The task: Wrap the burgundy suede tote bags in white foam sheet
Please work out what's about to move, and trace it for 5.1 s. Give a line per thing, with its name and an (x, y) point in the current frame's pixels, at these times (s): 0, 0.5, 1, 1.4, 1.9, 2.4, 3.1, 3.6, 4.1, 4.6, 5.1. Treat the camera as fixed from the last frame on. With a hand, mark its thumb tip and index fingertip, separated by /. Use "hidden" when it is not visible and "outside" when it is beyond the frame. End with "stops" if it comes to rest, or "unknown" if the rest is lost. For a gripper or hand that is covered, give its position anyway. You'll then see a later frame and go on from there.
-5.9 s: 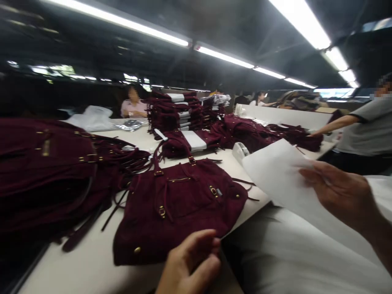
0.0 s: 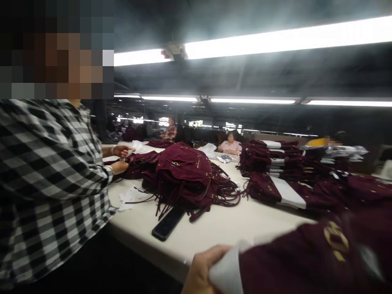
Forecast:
burgundy suede tote bag: (322, 260) (304, 277) outside (287, 270) (284, 266) (284, 271) (274, 274) (270, 263) (286, 265) (278, 261) (274, 261)
white foam sheet strip: (228, 270) (269, 268) (265, 281) (261, 290) (254, 288) (260, 293) outside (283, 290) outside stops
left hand: (245, 266)/(240, 256) outside unknown

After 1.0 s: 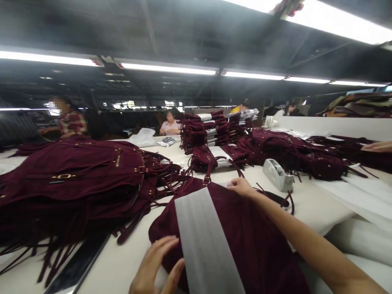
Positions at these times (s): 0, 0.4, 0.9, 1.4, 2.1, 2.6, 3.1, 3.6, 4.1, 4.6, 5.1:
burgundy suede tote bag: (233, 243) (225, 230) (222, 228) (222, 235) (215, 244) (212, 233) (221, 234) (215, 233) (214, 230) (229, 206) (221, 200)
white foam sheet strip: (212, 248) (211, 255) (206, 258) (209, 264) (232, 248) (227, 238) (238, 286) stops
right hand: (228, 189)/(229, 192) (275, 225)/(275, 211) (271, 231)/(266, 216) (279, 218)/(272, 213) (270, 238)/(267, 231) (261, 218)/(260, 215) (242, 254)/(248, 221) outside (260, 257)/(260, 241) (262, 188)/(262, 187) (238, 213)/(237, 193)

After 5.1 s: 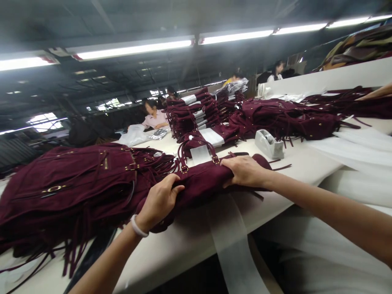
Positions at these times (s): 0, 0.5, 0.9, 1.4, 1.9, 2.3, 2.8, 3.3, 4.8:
burgundy suede tote bag: (205, 180) (209, 191) (207, 184) (204, 186) (205, 183) (207, 186) (206, 187) (205, 186) (201, 176)
left hand: (183, 183)/(181, 182) (194, 218)/(187, 207) (190, 203)/(187, 206) (185, 208)/(192, 204) (185, 216)/(188, 197) (183, 213)/(191, 199) (162, 227)/(174, 212) (162, 237)/(172, 218) (174, 193)/(183, 181)
right hand: (224, 188)/(222, 170) (230, 214)/(232, 199) (223, 191)/(222, 189) (252, 179)/(246, 180) (253, 183)/(231, 176) (221, 195)/(214, 184) (230, 198)/(215, 186) (243, 201)/(228, 191) (251, 170)/(234, 163)

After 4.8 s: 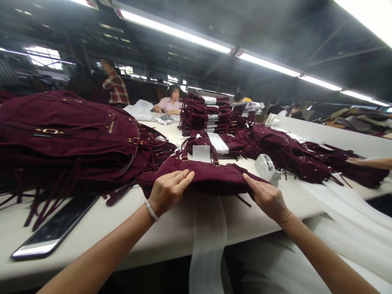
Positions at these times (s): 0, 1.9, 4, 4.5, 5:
burgundy suede tote bag: (205, 176) (204, 204) stops
white foam sheet strip: (209, 225) (209, 138) (203, 142) (204, 143) (213, 152)
right hand: (257, 188)/(247, 176) (210, 125)/(213, 129) (210, 144)/(210, 145) (205, 142)/(212, 134) (214, 161)/(215, 160)

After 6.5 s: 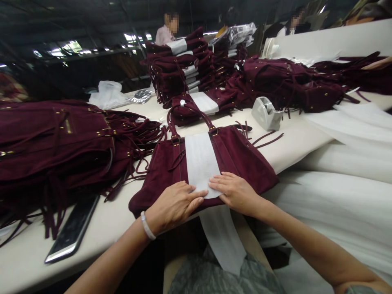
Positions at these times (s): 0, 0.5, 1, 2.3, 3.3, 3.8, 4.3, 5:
left hand: (202, 200)/(207, 194) (209, 189)/(214, 175) (207, 184)/(214, 175) (196, 179)/(204, 177) (192, 168)/(194, 174) (192, 164)/(192, 172) (194, 158)/(195, 164) (191, 159)/(193, 168)
right hand: (219, 193)/(207, 185) (231, 204)/(218, 198) (240, 222)/(240, 201) (209, 157)/(215, 166) (208, 161)/(210, 165) (213, 173)/(214, 175) unknown

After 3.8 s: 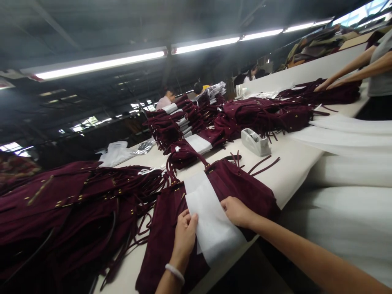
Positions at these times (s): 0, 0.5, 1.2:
left hand: (197, 212)/(199, 220) (197, 205)/(200, 211) (194, 206)/(198, 215)

